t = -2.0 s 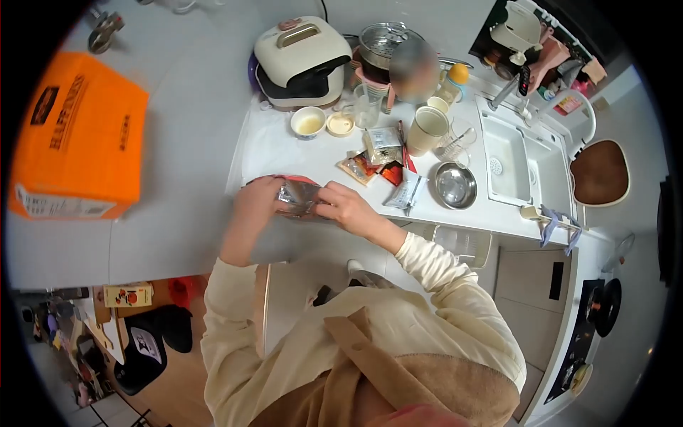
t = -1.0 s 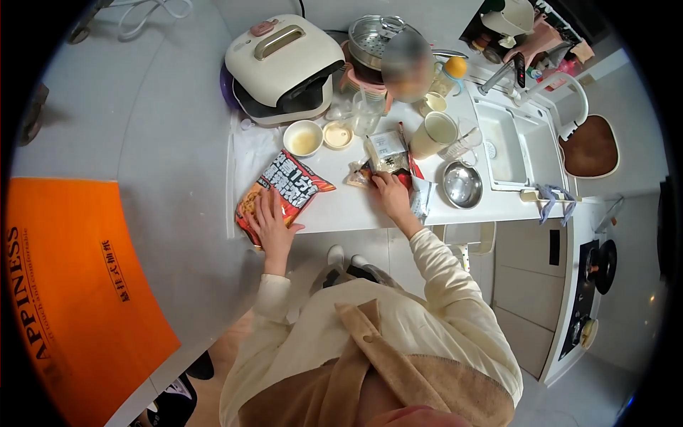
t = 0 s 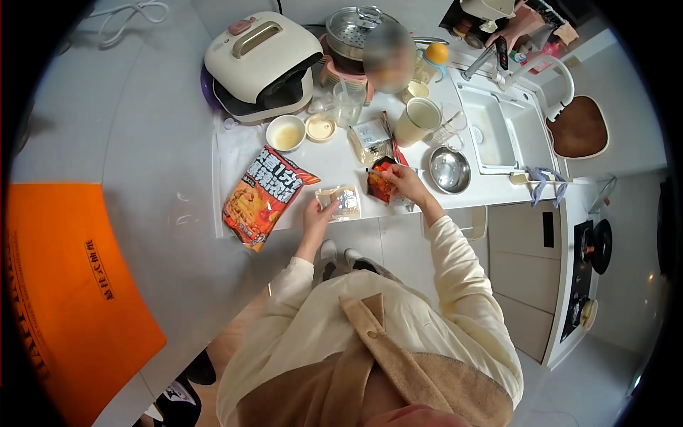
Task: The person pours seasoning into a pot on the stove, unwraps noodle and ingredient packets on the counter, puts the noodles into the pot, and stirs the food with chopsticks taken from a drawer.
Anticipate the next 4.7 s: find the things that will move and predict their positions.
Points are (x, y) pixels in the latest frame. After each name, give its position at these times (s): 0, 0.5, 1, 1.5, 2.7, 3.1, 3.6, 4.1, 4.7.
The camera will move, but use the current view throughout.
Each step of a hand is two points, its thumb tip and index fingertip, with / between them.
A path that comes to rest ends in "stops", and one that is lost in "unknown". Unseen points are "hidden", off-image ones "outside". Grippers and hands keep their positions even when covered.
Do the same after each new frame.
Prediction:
small clear ingredient packet: (339, 202) (345, 207) (344, 211) (347, 218) stops
orange-red sauce sachet: (381, 185) (358, 186) stops
clear printed rice noodle packet: (370, 140) (369, 134) (372, 130) (356, 144) (371, 187) (392, 202) (388, 213) (392, 207) (382, 214)
left hand: (337, 204)/(332, 198) (339, 206)/(321, 183) (337, 203)/(323, 180) (359, 159)/(340, 131) (348, 187)/(347, 158) (396, 176)/(391, 178) (398, 175)/(394, 178) (397, 167)/(395, 169) (390, 173)/(388, 176)
right hand: (382, 171)/(386, 182) (372, 158)/(369, 149) (379, 136)/(377, 131) (367, 133)/(365, 131) (408, 159)/(404, 153) (412, 171)/(415, 170) (413, 186)/(415, 179) (406, 175)/(408, 164) (399, 178)/(401, 173)

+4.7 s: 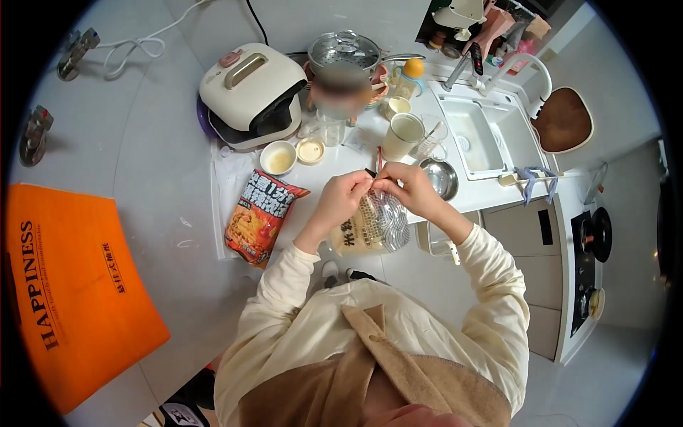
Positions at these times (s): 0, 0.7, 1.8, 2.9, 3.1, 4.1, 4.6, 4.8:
clear printed rice noodle packet: (369, 224) (375, 209) (290, 209) (350, 192) (353, 188) (448, 257) (516, 306) (523, 308)
left hand: (371, 183)/(370, 187) (383, 187)/(375, 188) (260, 184)/(267, 188) (353, 188)/(362, 171) (332, 195)/(379, 160) (450, 262)/(475, 242) (517, 324)/(519, 271) (527, 331)/(533, 287)
right hand: (379, 187)/(381, 183) (389, 183)/(391, 184) (422, 181)/(422, 184) (365, 202)/(369, 177) (368, 184)/(357, 167) (435, 286)/(473, 262) (501, 327)/(514, 283) (510, 332)/(525, 290)

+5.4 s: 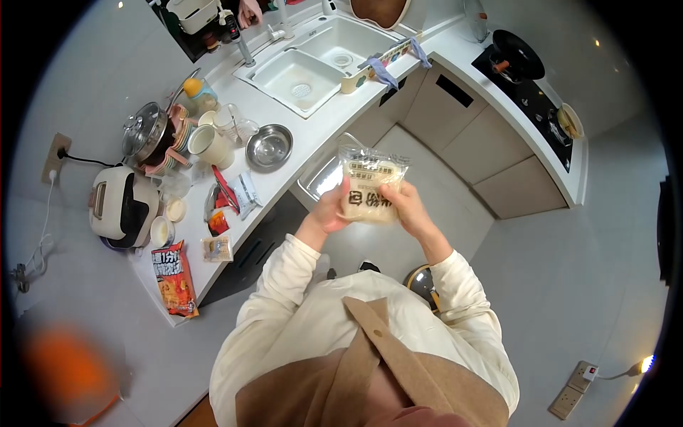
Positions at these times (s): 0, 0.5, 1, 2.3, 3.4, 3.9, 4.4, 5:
clear printed rice noodle packet: (371, 188) (340, 198) (328, 187) (323, 211) (314, 178) (324, 169) (319, 200) (315, 225)
left hand: (340, 176)/(373, 173) (322, 196)/(359, 185) (305, 175)/(346, 169) (340, 208)/(351, 196) (304, 175)/(324, 155) (316, 172)/(304, 150) (291, 184)/(323, 167) (300, 187)/(330, 190)
right hand: (380, 188)/(376, 176) (335, 233)/(355, 174) (329, 201)/(343, 162) (338, 207)/(324, 182) (307, 200)/(308, 170) (315, 181)/(322, 160) (318, 199)/(342, 170) (333, 247)/(323, 196)

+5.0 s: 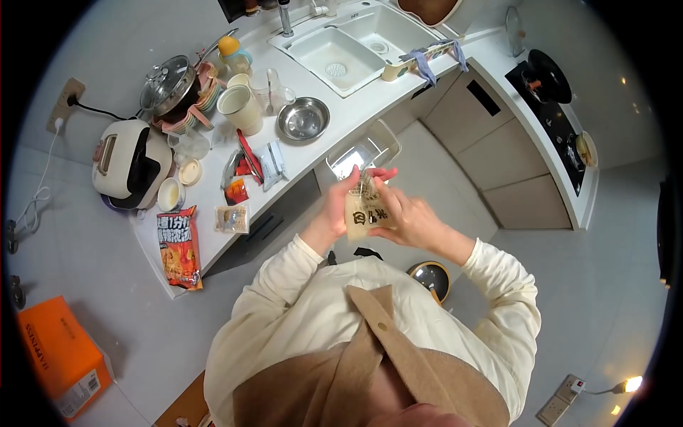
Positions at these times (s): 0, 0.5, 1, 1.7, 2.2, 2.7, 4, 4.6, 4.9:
clear printed rice noodle packet: (365, 207) (365, 186) (367, 191) (363, 181) (362, 168) (355, 164) (375, 183) (400, 171) (399, 162)
left hand: (355, 165)/(385, 173) (346, 156)/(384, 157) (370, 161)/(384, 157) (383, 167)/(373, 159) (334, 132)/(379, 143) (359, 140)/(378, 142) (387, 220)/(385, 173) (398, 198)/(405, 180) (405, 188)/(400, 163)
right hand: (376, 231)/(380, 179) (378, 215)/(383, 155) (376, 205)/(382, 177) (371, 195)/(378, 166) (352, 206)/(367, 163) (353, 194)/(361, 170) (397, 200)/(395, 187) (413, 182)/(420, 162) (415, 188)/(416, 156)

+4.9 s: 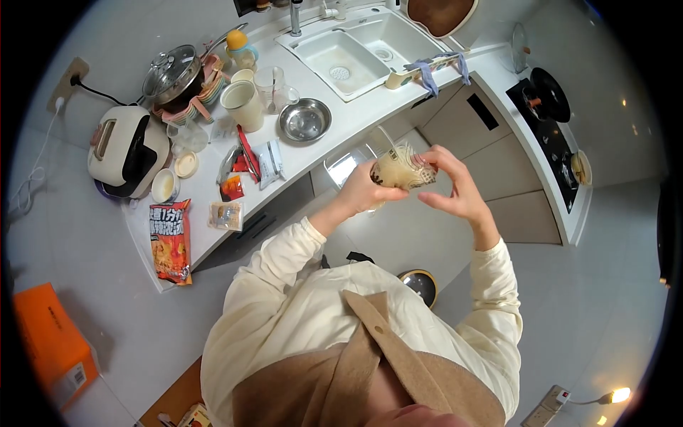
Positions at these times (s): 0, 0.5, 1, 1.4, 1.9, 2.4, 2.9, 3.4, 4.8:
clear printed rice noodle packet: (401, 171) (410, 185) (398, 198) (420, 182) (489, 174) (549, 199) (565, 155) (581, 153) (600, 165)
left hand: (405, 196)/(401, 171) (409, 200)/(410, 200) (402, 201)/(407, 201) (422, 171)/(435, 182) (488, 154)/(501, 167) (541, 173)/(550, 193) (572, 150)/(570, 155) (576, 136)/(581, 153) (602, 153)/(602, 165)
right hand: (417, 197)/(419, 166) (419, 210)/(428, 172) (411, 216)/(411, 200) (431, 196)/(429, 174) (492, 209)/(515, 176) (539, 228)/(565, 212) (560, 176)/(574, 166) (580, 164)/(587, 160) (597, 178)/(605, 173)

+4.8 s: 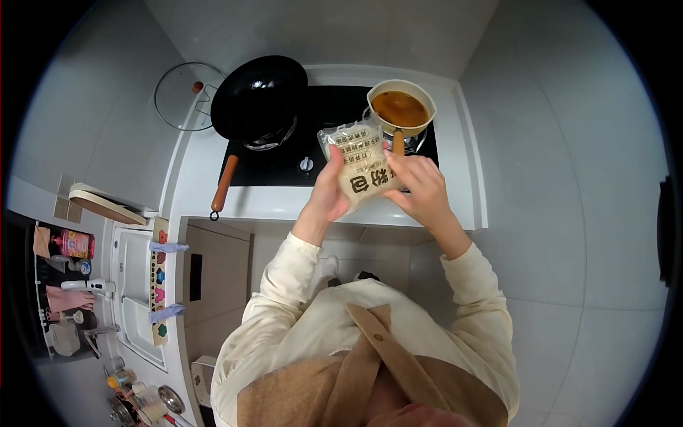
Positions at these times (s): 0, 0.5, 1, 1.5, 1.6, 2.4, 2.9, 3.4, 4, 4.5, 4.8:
clear printed rice noodle packet: (360, 162) (351, 164) (357, 185) (350, 178) (352, 172) (359, 125) (385, 99) (392, 86) (388, 98) (369, 90) (349, 93)
pale rice noodle block: hidden hidden hidden hidden hidden hidden hidden (400, 72) (414, 68) (418, 60) (420, 62)
left hand: (328, 141)/(375, 138) (353, 164)/(369, 154) (356, 216)/(375, 181) (346, 204)/(366, 170) (348, 198)/(369, 169) (339, 158)/(370, 134) (362, 127)/(384, 127) (375, 103)/(393, 111) (374, 104)/(390, 112) (360, 106)/(374, 103) (347, 108)/(355, 99)
right hand: (384, 193)/(391, 156) (376, 189)/(377, 166) (375, 169)/(373, 171) (370, 181)/(355, 159) (376, 175)/(361, 157) (376, 112)/(377, 104) (397, 81)/(400, 82) (411, 65)/(403, 63) (422, 63)/(414, 60) (427, 55)/(421, 52) (429, 55)/(426, 56)

